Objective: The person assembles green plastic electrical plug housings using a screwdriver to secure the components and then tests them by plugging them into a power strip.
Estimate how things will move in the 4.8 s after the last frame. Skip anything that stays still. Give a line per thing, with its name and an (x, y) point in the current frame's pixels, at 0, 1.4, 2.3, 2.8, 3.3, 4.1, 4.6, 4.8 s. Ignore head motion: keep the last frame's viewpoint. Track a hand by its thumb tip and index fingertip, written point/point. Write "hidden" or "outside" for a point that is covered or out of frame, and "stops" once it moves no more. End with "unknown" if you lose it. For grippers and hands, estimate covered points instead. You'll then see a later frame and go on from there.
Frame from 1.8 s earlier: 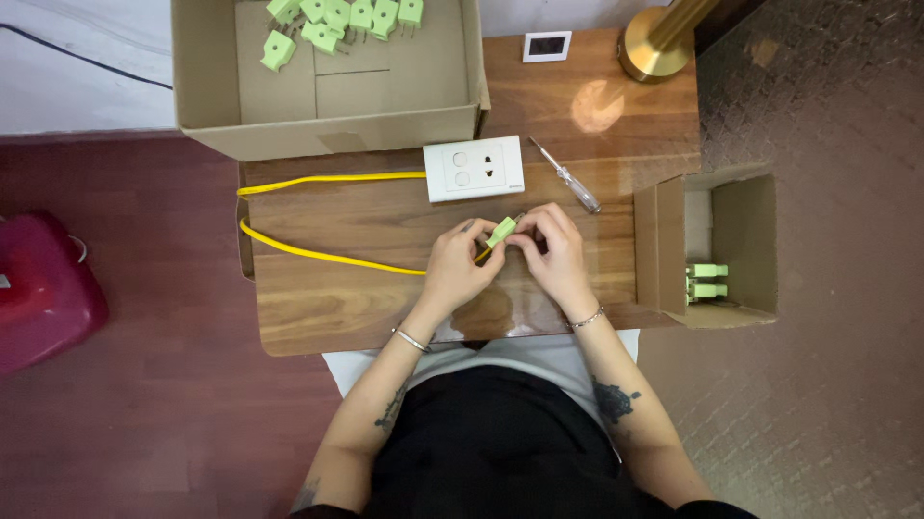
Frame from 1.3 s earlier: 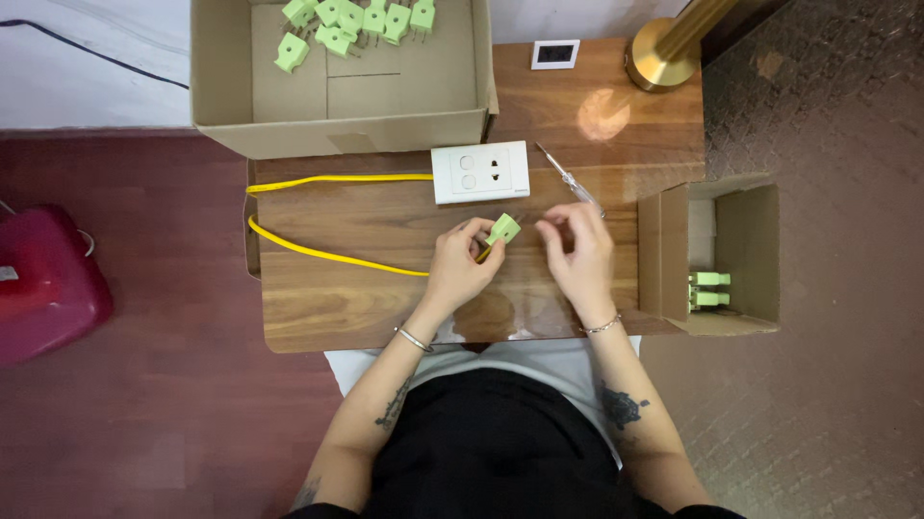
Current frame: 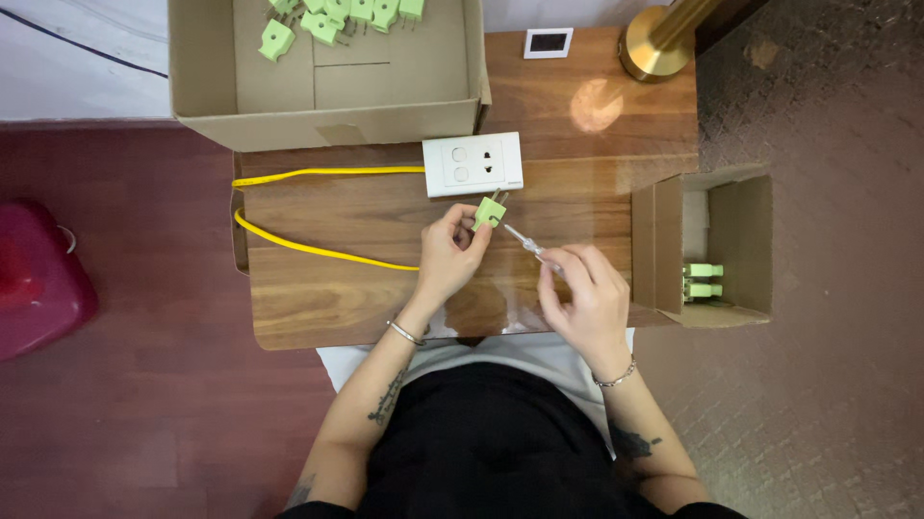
right hand: (547, 267)/(543, 257) (537, 254)/(536, 237) (542, 252)/(541, 236) (539, 247)/(536, 237) (531, 259)/(537, 243) (539, 246)/(557, 253) (543, 263)/(545, 253) (539, 264)/(542, 254)

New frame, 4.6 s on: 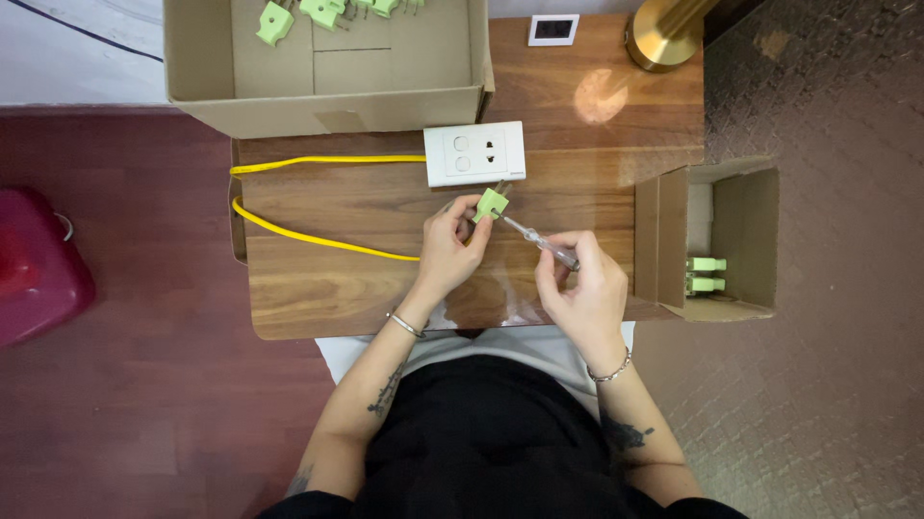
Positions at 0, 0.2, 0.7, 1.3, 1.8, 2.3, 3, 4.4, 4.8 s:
green plastic plug: (491, 205) (490, 204) (489, 204) (490, 205) (489, 206) (493, 205) (494, 207) (495, 210) (530, 145)
clear-handled screwdriver: (540, 241) (536, 240) (532, 237) (529, 232) (529, 236) (557, 235) (576, 179) stops
yellow power cable: (326, 242) (327, 242) (326, 242) (326, 241) (325, 242) (326, 241) (328, 241) (329, 235) (372, 187)
right hand: (546, 255)/(548, 244) (542, 256)/(545, 245) (537, 248)/(542, 239) (524, 235)/(545, 242) (527, 233)/(548, 251) (570, 230)/(572, 245) (575, 196)/(589, 197) (506, 208)/(493, 196) (521, 152)/(523, 134)

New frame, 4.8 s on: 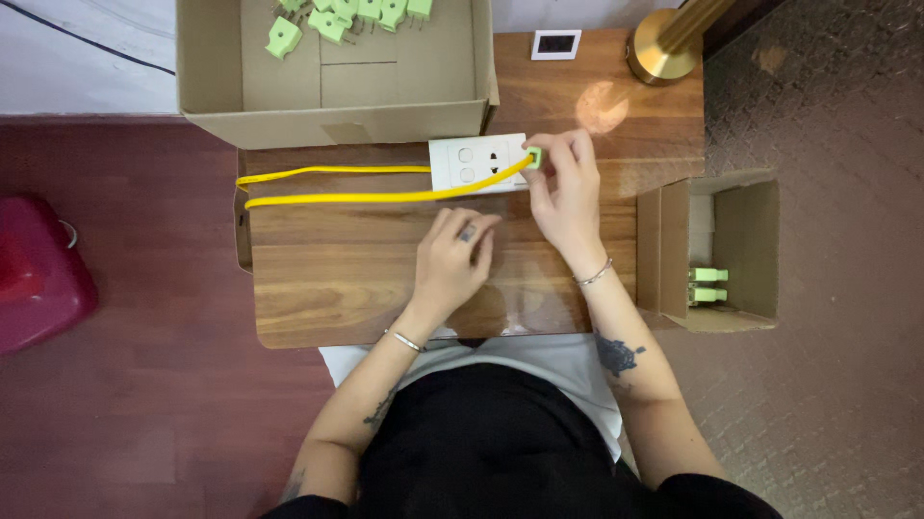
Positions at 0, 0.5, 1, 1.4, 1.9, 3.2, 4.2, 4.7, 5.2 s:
green plastic plug: (534, 157) (507, 152) stops
yellow power cable: (378, 198) (371, 180) stops
left hand: (487, 234)/(498, 223) (470, 183)/(454, 155) (474, 182)/(456, 151) (473, 180)/(463, 150) (470, 181)/(466, 152) (469, 162)/(448, 144) (481, 170)/(457, 147) (470, 174)/(454, 149) (469, 174)/(455, 149)
right hand: (525, 163)/(527, 147) (495, 161)/(499, 142) stops

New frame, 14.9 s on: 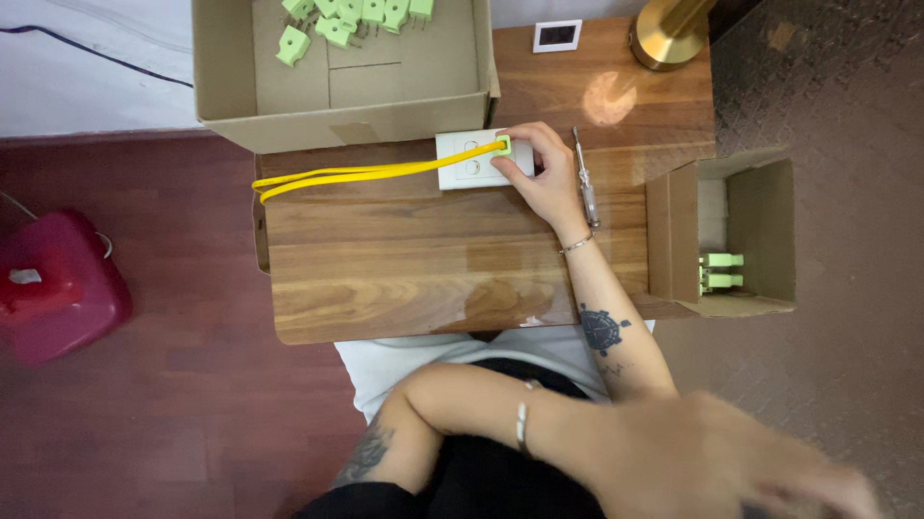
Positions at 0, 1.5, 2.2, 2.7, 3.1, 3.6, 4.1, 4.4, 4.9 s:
left hand: outside (475, 174)/(472, 141) stops

